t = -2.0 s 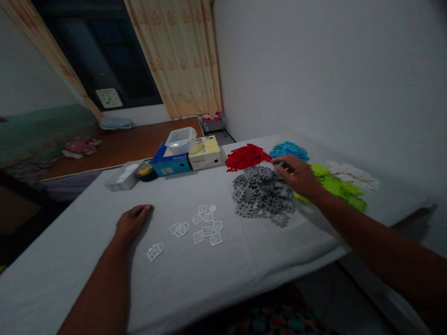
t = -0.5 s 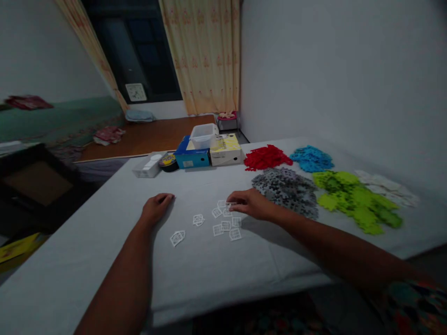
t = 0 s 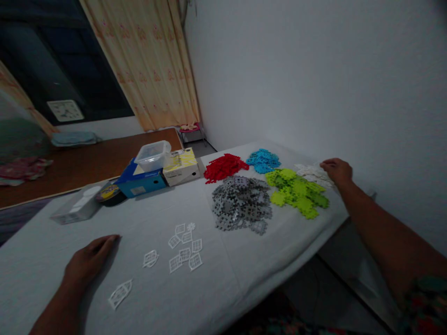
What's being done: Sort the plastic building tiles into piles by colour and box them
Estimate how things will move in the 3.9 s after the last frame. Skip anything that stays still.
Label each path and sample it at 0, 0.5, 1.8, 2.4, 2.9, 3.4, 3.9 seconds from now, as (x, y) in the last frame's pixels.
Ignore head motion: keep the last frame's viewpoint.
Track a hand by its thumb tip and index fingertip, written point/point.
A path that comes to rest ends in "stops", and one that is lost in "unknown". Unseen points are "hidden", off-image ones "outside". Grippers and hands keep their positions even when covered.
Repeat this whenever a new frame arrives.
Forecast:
white lattice tile: (149, 257) (149, 257) (164, 248) hidden hidden hidden hidden
white square window tile: (152, 260) (152, 260) (166, 254) stops
right hand: (319, 161)/(322, 165) (276, 156)/(276, 155) (166, 256)/(160, 247) (314, 162)/(314, 163) (287, 158)/(285, 156) (184, 231)/(179, 226) (185, 237)/(180, 228)

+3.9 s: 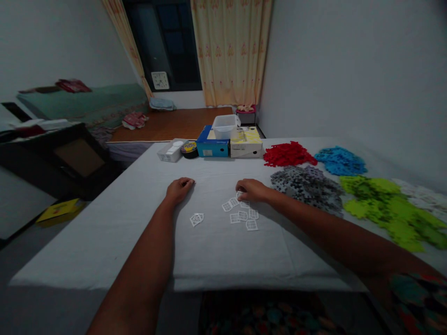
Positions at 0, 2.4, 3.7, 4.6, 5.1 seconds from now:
white lattice tile: (244, 205) (244, 205) (258, 210) (275, 202) hidden
white lattice tile: (253, 214) (253, 214) (253, 214) (271, 205) hidden
right hand: (240, 200)/(237, 192) (423, 165)/(418, 165) (258, 216)/(249, 208) (269, 211)/(269, 206) (423, 180)/(434, 190)

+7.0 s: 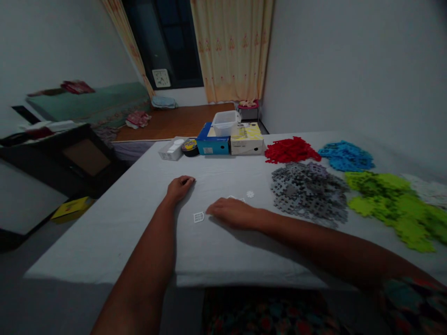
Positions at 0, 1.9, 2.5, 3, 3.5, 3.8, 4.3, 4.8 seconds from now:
white arched window tile: (198, 217) (320, 172) outside hidden hidden hidden hidden hidden
white arched window tile: (251, 220) (251, 220) (251, 220) (251, 220) (251, 220) (251, 214) (363, 169) hidden
right hand: (214, 218)/(207, 215) (326, 174)/(322, 175) (437, 179)/(445, 183) (350, 163)/(341, 163) (254, 230)/(249, 217) (251, 218)/(250, 216) (363, 174)/(362, 171) outside

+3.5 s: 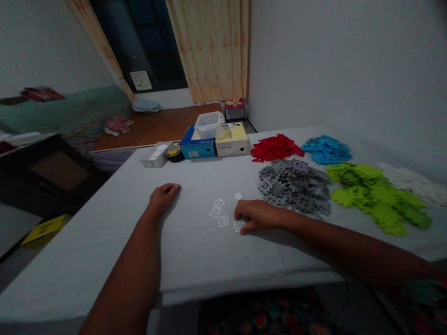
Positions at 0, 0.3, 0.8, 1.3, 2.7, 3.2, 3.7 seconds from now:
white arched window tile: (239, 226) (239, 218) (341, 163) hidden hidden hidden hidden
small white gear piece: (238, 195) (238, 195) (238, 195) (238, 195) (257, 210) (422, 167) hidden
right hand: (243, 234)/(237, 221) (240, 222)/(238, 220) (341, 167)/(340, 165) (422, 167)/(421, 168) (249, 216)/(247, 215) (415, 166)/(418, 166) (322, 165)/(315, 162)

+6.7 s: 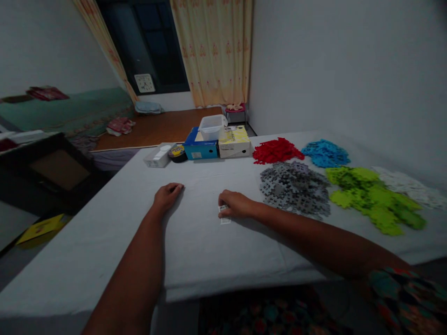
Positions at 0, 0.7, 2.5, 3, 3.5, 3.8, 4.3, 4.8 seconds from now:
white square window tile: (223, 209) (388, 167) hidden hidden hidden hidden hidden hidden
white arched window tile: (226, 220) (226, 220) (321, 184) (405, 177) hidden hidden hidden hidden
right hand: (220, 218)/(220, 207) (379, 164)/(381, 163) (328, 185)/(325, 186) (399, 175)/(395, 174) (388, 170)/(379, 169) (321, 221)/(319, 217) (257, 220)/(256, 222) (241, 219)/(239, 222)

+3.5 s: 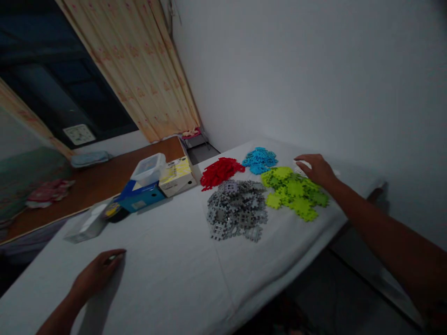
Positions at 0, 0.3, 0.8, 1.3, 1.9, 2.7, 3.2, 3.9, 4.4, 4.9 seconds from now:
left hand: (125, 256)/(126, 252) (167, 240)/(171, 237) (179, 239)/(185, 237) (176, 237)/(181, 240) (178, 234)/(180, 240) (183, 242)/(187, 239) (181, 241)/(186, 239) (181, 241)/(185, 238) (146, 188)/(145, 180) (141, 180)/(142, 172)
right hand: (296, 167)/(293, 166) (262, 235)/(262, 230) (197, 269)/(200, 269) (189, 271)/(190, 274) (192, 272)/(192, 275) (192, 268)/(196, 269) (191, 264)/(194, 266) (191, 263)/(192, 264) (191, 264)/(191, 266) (190, 261)/(190, 261)

